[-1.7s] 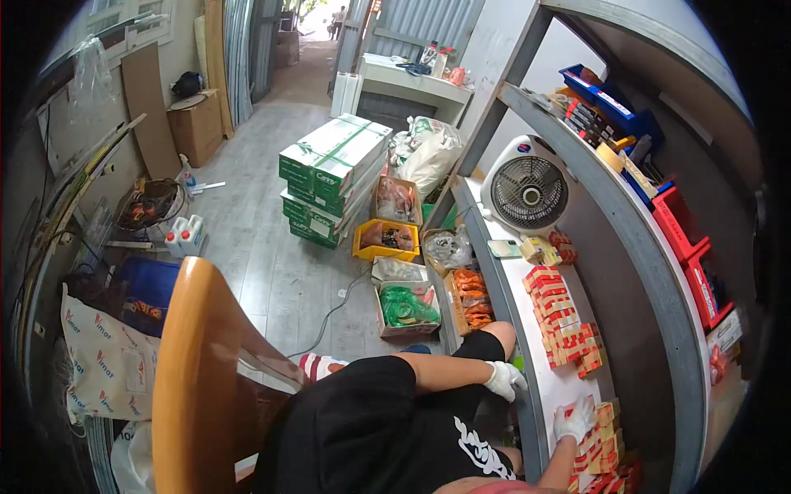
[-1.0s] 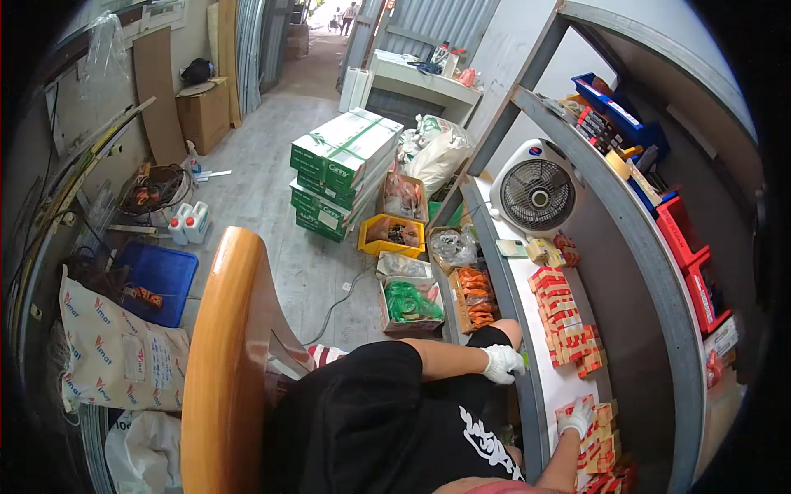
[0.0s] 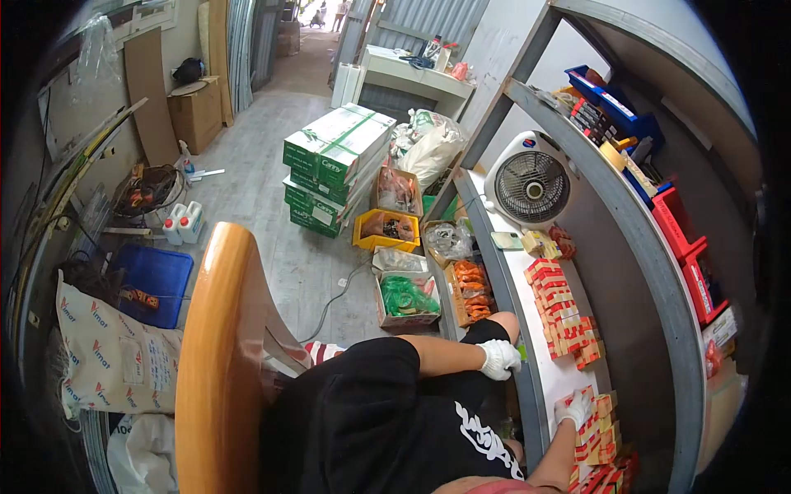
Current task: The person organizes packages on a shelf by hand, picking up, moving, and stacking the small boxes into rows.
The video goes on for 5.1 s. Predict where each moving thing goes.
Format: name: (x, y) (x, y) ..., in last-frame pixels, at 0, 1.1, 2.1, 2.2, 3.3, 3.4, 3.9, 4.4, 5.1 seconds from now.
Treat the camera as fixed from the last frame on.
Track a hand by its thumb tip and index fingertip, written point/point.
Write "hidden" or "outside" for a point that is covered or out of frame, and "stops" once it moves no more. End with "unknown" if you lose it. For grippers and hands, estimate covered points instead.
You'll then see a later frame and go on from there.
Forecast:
left hand: (505, 375)/(515, 371) (504, 376)/(514, 373) (505, 376)/(509, 373) (504, 376)/(509, 373) (512, 374)/(517, 370) (519, 362)/(524, 359) (527, 335)/(530, 331) (527, 332)/(527, 324) (527, 326)/(526, 321)
right hand: (558, 406)/(576, 392) (560, 404)/(580, 388) (559, 405)/(579, 388) (559, 405)/(579, 389) (561, 406)/(580, 390) (561, 406)/(578, 391) (564, 401)/(579, 391) (568, 400)/(580, 390) (580, 355)/(605, 333)

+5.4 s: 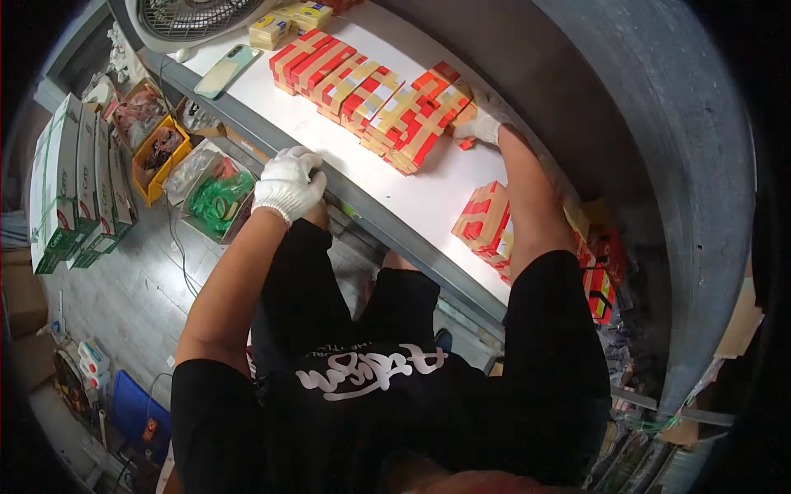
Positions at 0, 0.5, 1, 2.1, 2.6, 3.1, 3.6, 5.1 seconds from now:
small red taped box: (465, 116) (496, 161) hidden hidden hidden hidden hidden hidden
small red taped box: (466, 142) (466, 142) (461, 124) (493, 170) stops
small red taped box: (454, 98) (454, 98) (454, 98) (454, 98) (451, 99) (451, 105) (475, 158) (475, 158)
right hand: (458, 138)/(475, 84) (493, 177)/(501, 138) (450, 141)/(468, 102) (482, 168)/(490, 150) (443, 103)/(457, 80) (445, 121)/(461, 73) (451, 132)/(465, 89) (427, 110)/(445, 87)

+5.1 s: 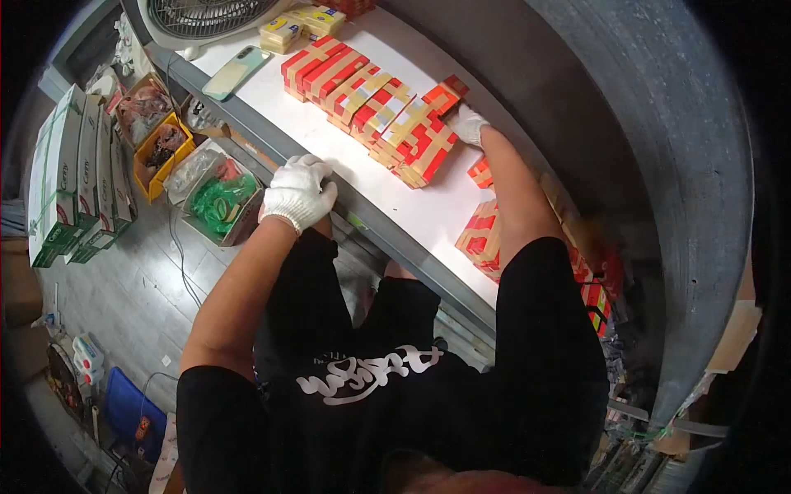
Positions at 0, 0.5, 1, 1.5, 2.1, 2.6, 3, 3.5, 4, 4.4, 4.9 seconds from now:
small red taped box: (452, 117) (490, 149) (490, 162) (485, 173) (486, 167) stops
small orange-red box: (440, 99) (440, 99) (440, 99) (440, 99) (436, 103) (463, 132) (467, 147) (467, 147) (463, 149) (469, 157) (468, 158)
small red taped box: (455, 86) (455, 86) (455, 86) (455, 86) (455, 86) (455, 86) (455, 86) (433, 103) (441, 101) (441, 101) (426, 98)
right hand: (436, 123)/(454, 100) (484, 161)/(489, 136) (489, 176)/(494, 140) (468, 164)/(481, 160) (446, 102)/(431, 75) (464, 135)/(457, 122) (472, 118)/(457, 99) (437, 108)/(436, 105) (474, 147)/(459, 134) (482, 146)/(474, 139) (417, 97)/(417, 99)

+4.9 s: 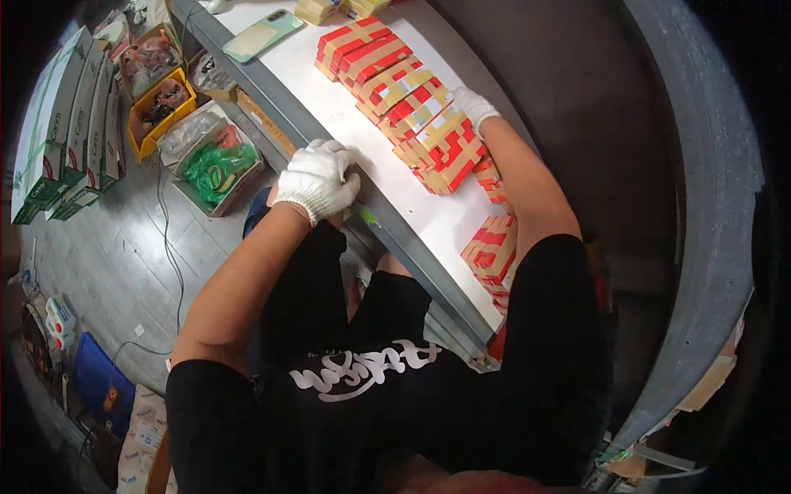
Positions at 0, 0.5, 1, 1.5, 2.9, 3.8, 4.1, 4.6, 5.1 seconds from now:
small red taped box: (454, 100) (503, 140) (507, 155) (494, 156) hidden hidden hidden hidden hidden
long red taped box: (460, 161) (460, 161) (460, 161) (460, 161) (460, 161) (508, 234) (515, 280) (536, 291) (569, 346)
left hand: (354, 180)/(349, 164) (356, 182)/(352, 162) (352, 180)/(350, 166) (351, 182)/(346, 169) (378, 206)/(379, 159) (448, 211)/(500, 181) (458, 251)/(500, 214) (461, 262)/(485, 215) (427, 198)/(486, 164)
right hand: (446, 99)/(444, 100) (516, 146)/(503, 122) (495, 145)/(501, 121) (480, 167)/(490, 146) (429, 286)/(441, 258) (454, 316)/(468, 290) stops

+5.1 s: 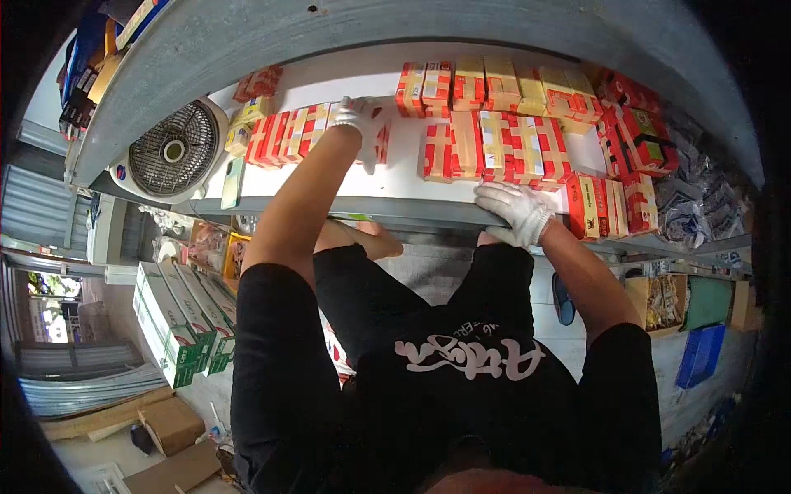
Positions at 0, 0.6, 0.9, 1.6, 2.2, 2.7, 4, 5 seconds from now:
long red taped box with white label: (365, 133) (423, 140) (433, 145) (442, 144) (442, 144) (442, 144) hidden hidden
long red taped box: (382, 141) (382, 141) (382, 141) (383, 141) (405, 180) (440, 148) (427, 150) hidden
long red taped box with white label: (341, 130) (341, 130) (341, 130) (341, 130) (341, 130) (341, 130) (341, 130) (374, 151)
left hand: (368, 173)/(389, 108) (421, 177)/(433, 108) (439, 178)/(441, 113) (382, 164)/(390, 112) (401, 205)/(400, 139) (439, 176)/(439, 108) (348, 190)/(346, 175) (323, 176)/(320, 175)
right hand: (495, 232)/(481, 200) (496, 232)/(480, 201) (495, 231)/(480, 202) (494, 234)/(480, 201) (495, 232)/(483, 201) (495, 233)/(482, 200) (442, 247)/(435, 211) (361, 170)/(354, 113)

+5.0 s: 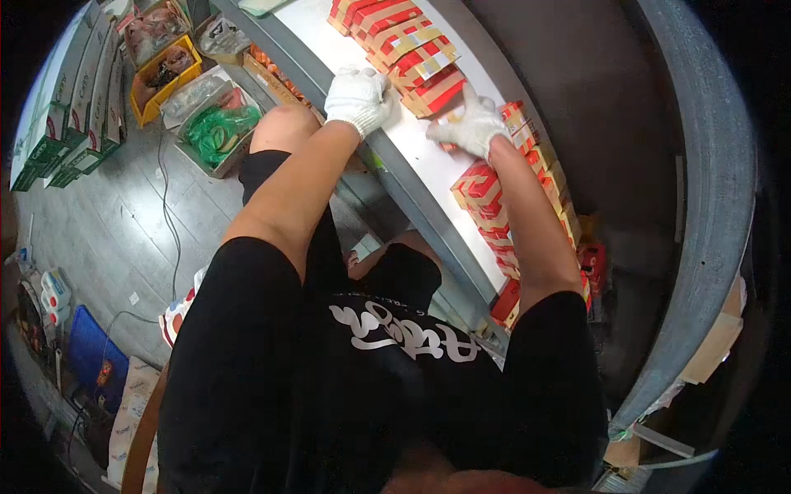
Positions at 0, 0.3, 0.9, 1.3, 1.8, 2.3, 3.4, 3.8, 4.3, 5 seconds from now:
long red taped box with white label: (450, 131) (451, 163) (455, 162) hidden hidden hidden hidden hidden hidden hidden
long red taped box: (436, 93) (436, 93) (431, 91) (457, 161) (458, 165) (458, 165) hidden hidden hidden hidden
long red taped box: hidden hidden hidden (432, 96) (430, 94) (429, 111) (464, 159) (464, 159) hidden hidden
long red taped box with white label: (426, 65) (426, 65) (426, 65) (426, 65) (426, 65) (426, 65) (426, 65) (418, 59) (436, 139) (441, 134)
right hand: (432, 135)/(470, 88) (444, 180)/(467, 134) (418, 112)/(462, 63) (451, 182)/(474, 123) (420, 117)/(464, 73) (414, 127)/(447, 84) (421, 90)/(471, 45) (408, 81)/(442, 31) (432, 163)/(449, 111) (405, 88)/(446, 46)

